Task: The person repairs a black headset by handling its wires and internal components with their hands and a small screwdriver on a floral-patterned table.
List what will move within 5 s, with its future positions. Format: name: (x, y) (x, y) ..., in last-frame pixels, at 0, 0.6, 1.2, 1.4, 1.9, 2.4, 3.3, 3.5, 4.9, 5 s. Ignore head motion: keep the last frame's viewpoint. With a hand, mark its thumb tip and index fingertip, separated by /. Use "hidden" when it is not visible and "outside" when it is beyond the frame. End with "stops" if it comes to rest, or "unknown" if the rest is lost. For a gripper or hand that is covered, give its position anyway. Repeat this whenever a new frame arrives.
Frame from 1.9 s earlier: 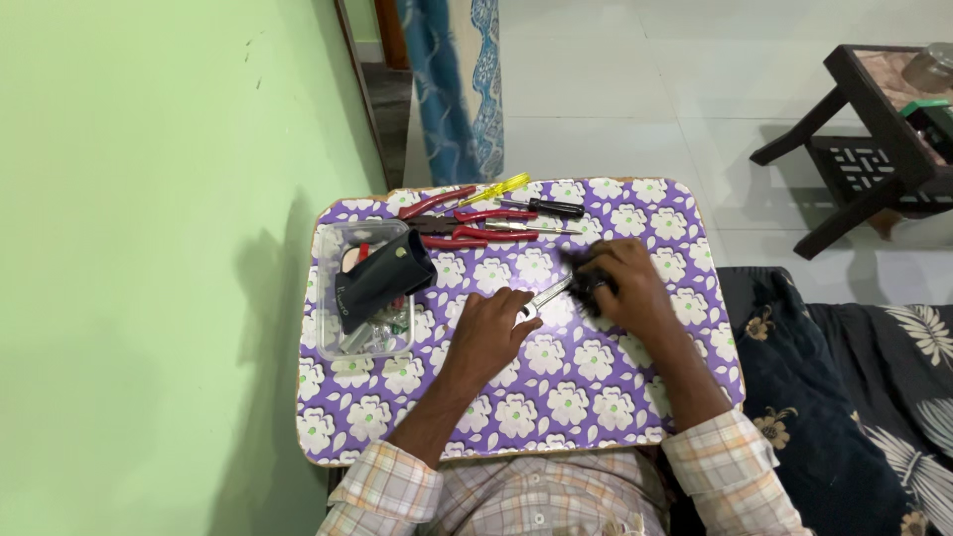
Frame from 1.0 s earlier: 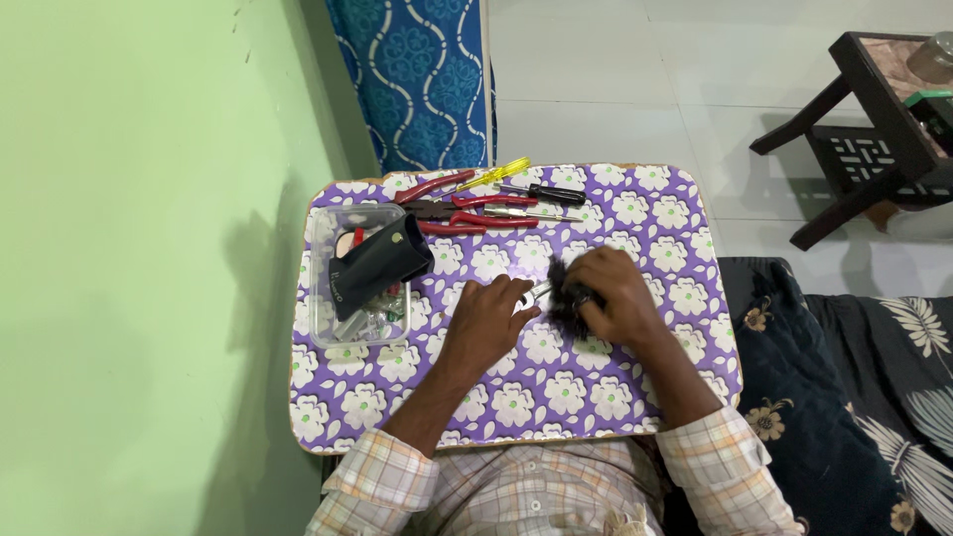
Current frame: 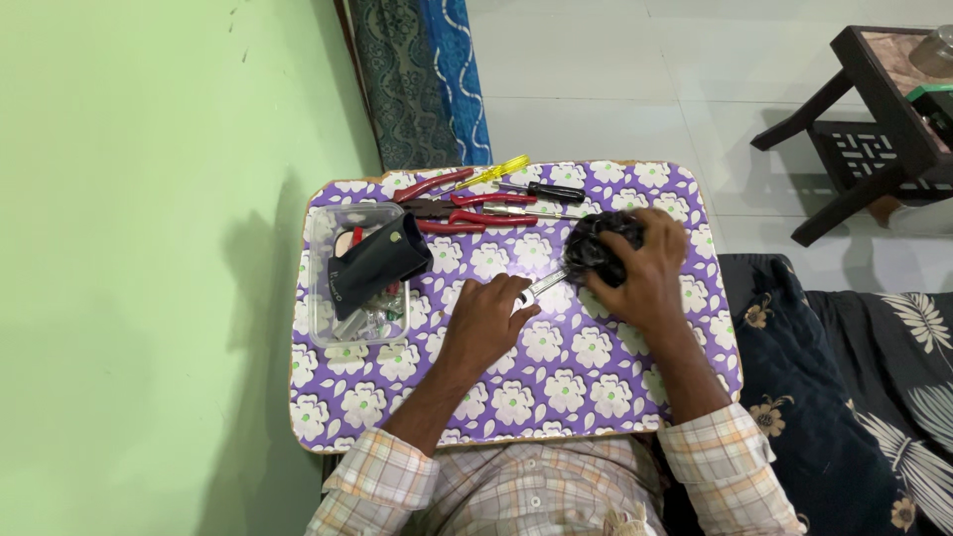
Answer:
crumpled black cloth: (600, 247) (581, 262) (586, 261) (572, 280) (553, 297) (587, 263) (556, 290) (589, 265) (585, 268) (572, 276)
right hand: (596, 275)/(607, 240) (586, 278)/(583, 255) (582, 284)/(582, 252) (569, 305)/(569, 272) (551, 321)/(548, 293) (585, 289)/(582, 250) (553, 313)/(555, 263) (592, 288)/(588, 238) (585, 285)/(586, 242) (567, 295)/(573, 256)

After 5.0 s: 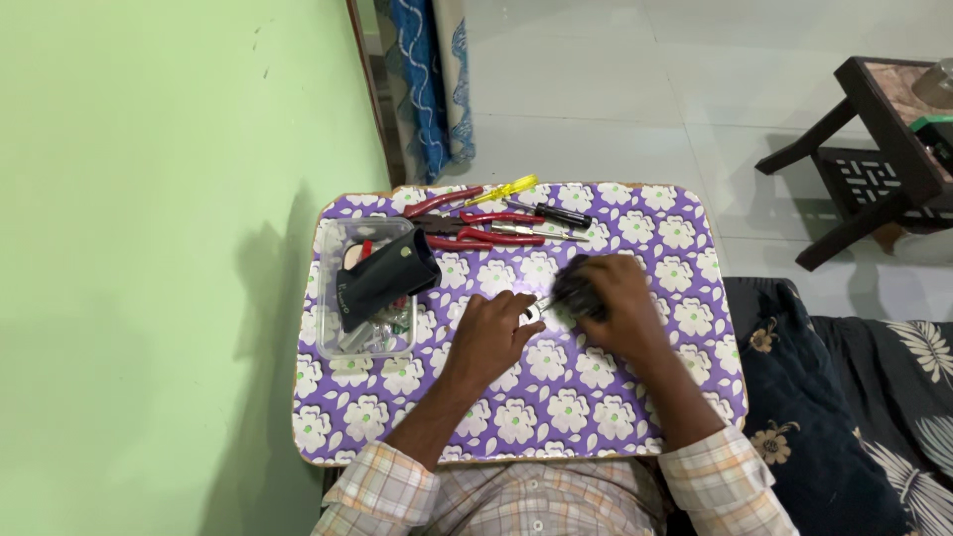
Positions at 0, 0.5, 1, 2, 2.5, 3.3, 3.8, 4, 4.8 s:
crumpled black cloth: (576, 293) (549, 318) (590, 286) (575, 295) (564, 305) (567, 304) (591, 288) (567, 303) (549, 313)
right hand: (571, 312)/(578, 274) (556, 343)/(546, 305) (589, 303)/(589, 268) (579, 318)/(577, 269) (560, 326)/(566, 282) (566, 326)/(568, 282) (591, 310)/(600, 265) (575, 324)/(569, 286) (564, 341)/(550, 302)

